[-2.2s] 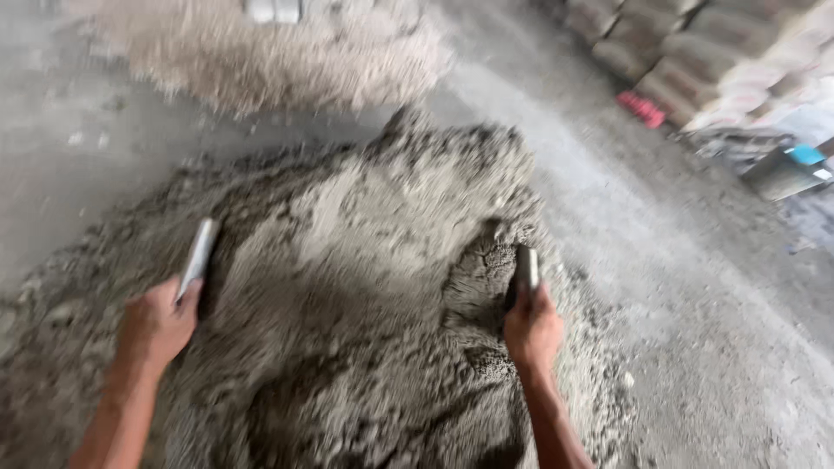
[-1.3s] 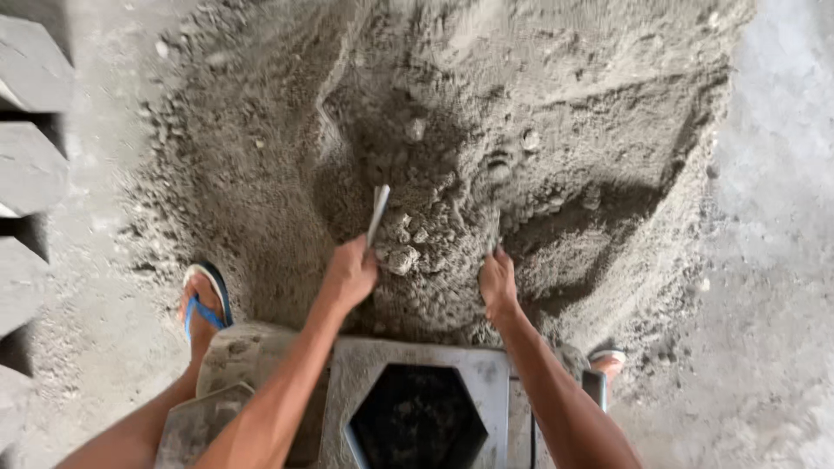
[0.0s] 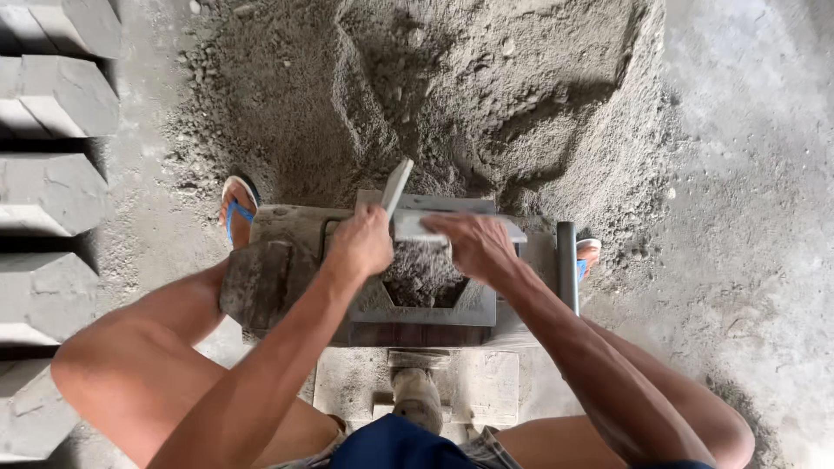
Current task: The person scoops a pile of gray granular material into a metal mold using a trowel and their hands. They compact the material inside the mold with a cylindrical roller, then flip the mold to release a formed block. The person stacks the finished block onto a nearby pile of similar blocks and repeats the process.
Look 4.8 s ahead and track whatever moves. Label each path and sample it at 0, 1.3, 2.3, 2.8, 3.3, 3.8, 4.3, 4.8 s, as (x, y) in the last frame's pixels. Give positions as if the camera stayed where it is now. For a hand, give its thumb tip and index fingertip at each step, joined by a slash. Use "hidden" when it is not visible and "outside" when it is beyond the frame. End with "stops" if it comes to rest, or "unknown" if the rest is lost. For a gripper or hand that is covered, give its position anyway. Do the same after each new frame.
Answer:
metal hand scraper with rolled grip: (394, 193) (372, 211) (393, 143) (434, 121) (424, 127) stops
metal hand scraper with rolled grip: (437, 227) (433, 222) (566, 271) (484, 119) (493, 133) stops
light wooden hexagonal tamper: hidden hidden hidden hidden hidden hidden (208, 447) (34, 351)
left hand: (385, 237)/(376, 224) (369, 254)/(358, 220) (375, 164)/(388, 146) (420, 131)/(407, 121) (324, 226)/(330, 225) (144, 248)/(150, 229) (241, 435)/(212, 424) (55, 318)/(45, 291)
right hand: (458, 231)/(425, 219) (478, 216)/(458, 216) (560, 270)/(562, 283) (483, 144)/(504, 131) (517, 262)/(517, 266) (370, 215)/(383, 223) (132, 438)/(142, 425) (180, 289)/(173, 245)

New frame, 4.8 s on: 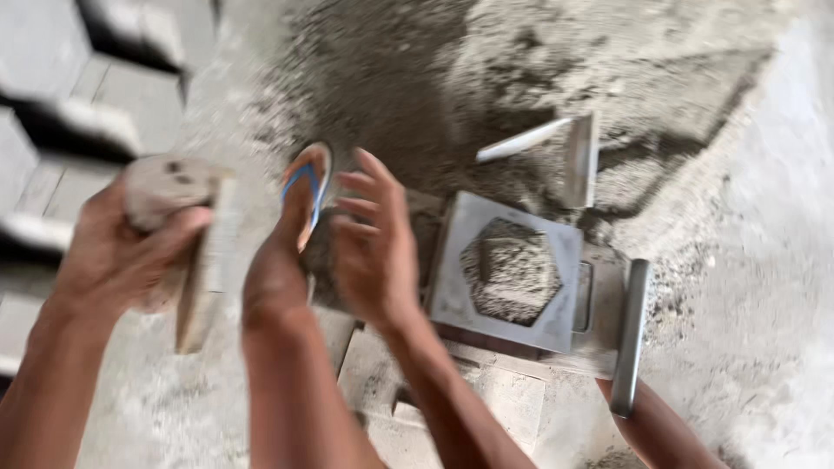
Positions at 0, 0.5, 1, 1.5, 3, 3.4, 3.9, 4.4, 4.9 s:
light wooden hexagonal tamper: (182, 248) (552, 255) (541, 267) (517, 273) (527, 271) (535, 280) (528, 280) (532, 278) (120, 287)
cylindrical steel rod: (631, 337) (637, 328) (658, 330) (635, 320) (529, 360) (594, 367) (562, 337) (577, 336) (576, 343)
left hand: (213, 219)/(203, 191) (596, 269)/(563, 227) (569, 293)/(562, 252) (495, 273)/(499, 222) (493, 270)/(494, 239) (529, 293)/(527, 250) (543, 299)/(538, 249) (543, 286)/(543, 248) (151, 283)/(125, 237)
right hand: (345, 220)/(356, 174) (621, 305)/(642, 303) (655, 301)/(649, 306) (633, 296)/(625, 312) (548, 331)/(530, 355) (627, 315)/(599, 342) (612, 342)/(595, 342) (629, 304)/(624, 286) (127, 277)/(132, 235)

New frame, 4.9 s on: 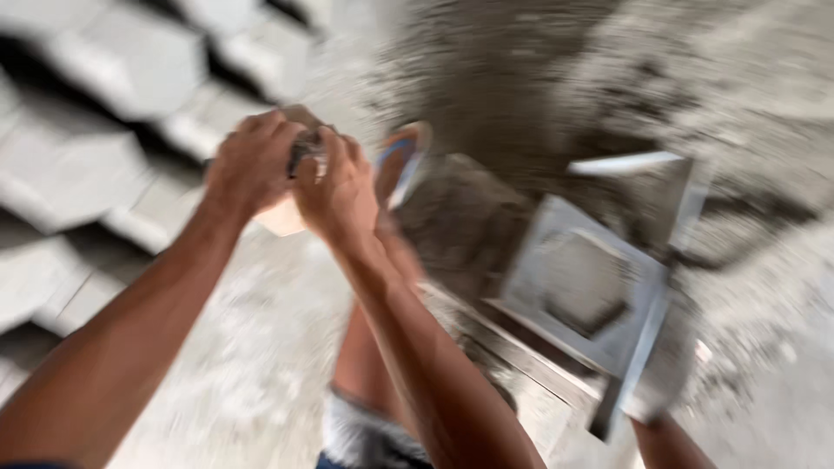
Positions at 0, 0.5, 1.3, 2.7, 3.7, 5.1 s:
light wooden hexagonal tamper: (287, 176) (282, 319) hidden hidden hidden (398, 324)
flat rectangular metal plate: hidden hidden hidden outside outside (690, 293)
left hand: (308, 182)/(304, 139) (318, 283)/(293, 255) (656, 281)/(659, 244) outside outside (549, 219)/(563, 198)
right hand: (312, 167)/(325, 136) (300, 219)/(297, 194) (723, 414)/(742, 374) outside outside (722, 322)/(712, 309)

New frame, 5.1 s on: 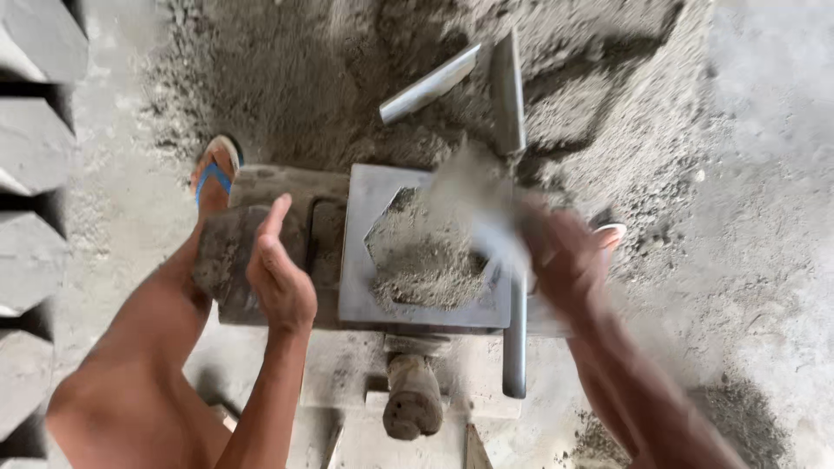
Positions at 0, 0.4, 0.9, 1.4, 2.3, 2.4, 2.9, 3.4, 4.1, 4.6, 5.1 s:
flat rectangular metal plate: (485, 215) (455, 208) (516, 259) (381, 231) (495, 275) (479, 249) outside outside outside (525, 308) (452, 265)
left hand: (260, 238)/(282, 195) (365, 237)/(367, 200) (366, 236)/(366, 199) (284, 246)/(298, 201) (373, 246)/(373, 210) (371, 248)/(374, 210) outside outside (809, 393)/(809, 374) (295, 212)/(302, 187) (218, 242)/(227, 205)
right hand: (525, 230)/(513, 219) (467, 211)/(482, 178) (517, 250)/(538, 251) (388, 232)/(411, 227) (506, 273)/(522, 269) (490, 256)/(506, 252) outside outside outside (524, 311)/(549, 294) (445, 251)/(474, 241)

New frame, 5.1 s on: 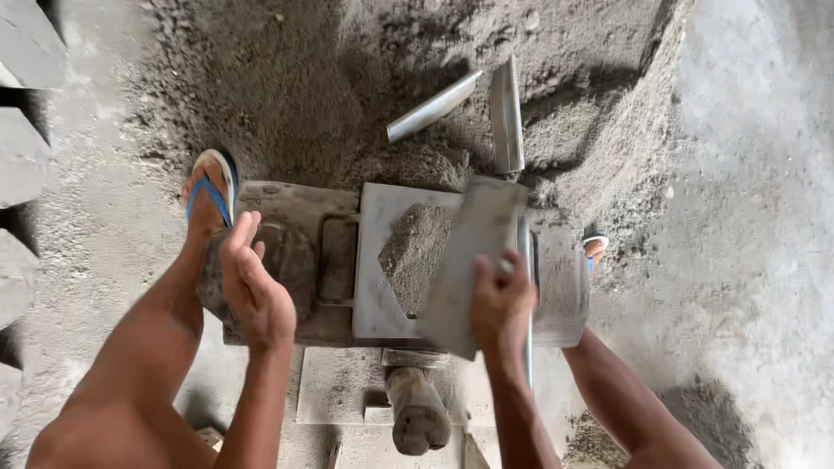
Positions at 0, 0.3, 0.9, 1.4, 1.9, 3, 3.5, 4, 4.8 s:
flat rectangular metal plate: (472, 267) (452, 261) (508, 222) (543, 247) (417, 271) (738, 467) hidden hidden hidden
left hand: (246, 243)/(252, 206) (327, 236)/(333, 203) (397, 246)/(383, 208) (428, 247)/(401, 210) (426, 240)/(399, 203) outside (622, 322)/(627, 309) (288, 259)/(245, 253) (287, 246)/(249, 259)
right hand: (467, 253)/(491, 244) (446, 260)/(468, 247) (512, 231)/(513, 223) (550, 255)/(557, 243) (432, 279)/(436, 270) outside (707, 352)/(710, 334) (357, 301)/(347, 273) (316, 293)/(310, 266)

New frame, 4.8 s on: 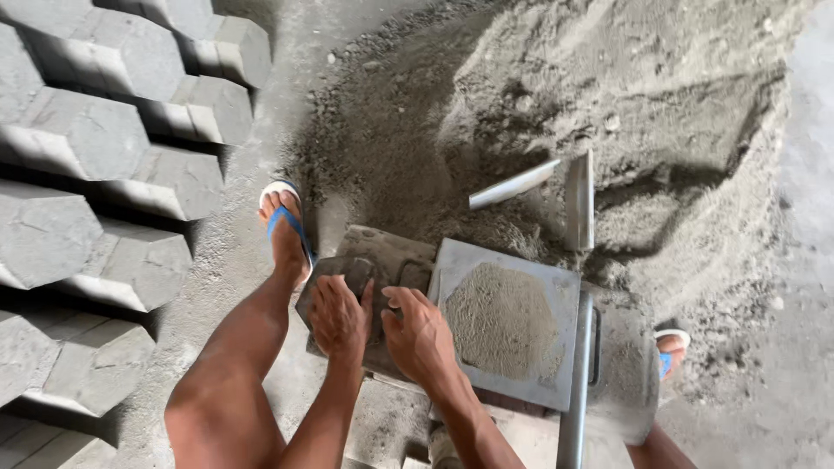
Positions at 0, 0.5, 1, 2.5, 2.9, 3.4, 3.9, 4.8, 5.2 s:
cylindrical steel rod: (576, 384) (576, 384) (578, 385) (525, 355) (532, 349) (530, 376) (602, 319) (520, 360) (531, 369)
dark hexagonal press plate with handle: (341, 298) (333, 297) (501, 317) (484, 313) (490, 316) (504, 321) (495, 320) (501, 318) (506, 313)
left hand: (370, 277)/(341, 281) (360, 280)/(328, 285) (533, 340)/(520, 301) (486, 368)/(480, 281) (495, 368)/(482, 277) (505, 369)/(492, 277) (501, 366)/(490, 277) (503, 368)/(489, 279) (506, 366)/(495, 281)
right hand: (386, 310)/(385, 290) (578, 375)/(574, 354) (603, 387)/(587, 385) (525, 317)/(506, 369) (522, 314)/(511, 347) (536, 330)/(516, 371) (584, 332)/(606, 313) (518, 337)/(506, 365) (537, 333)/(516, 369)

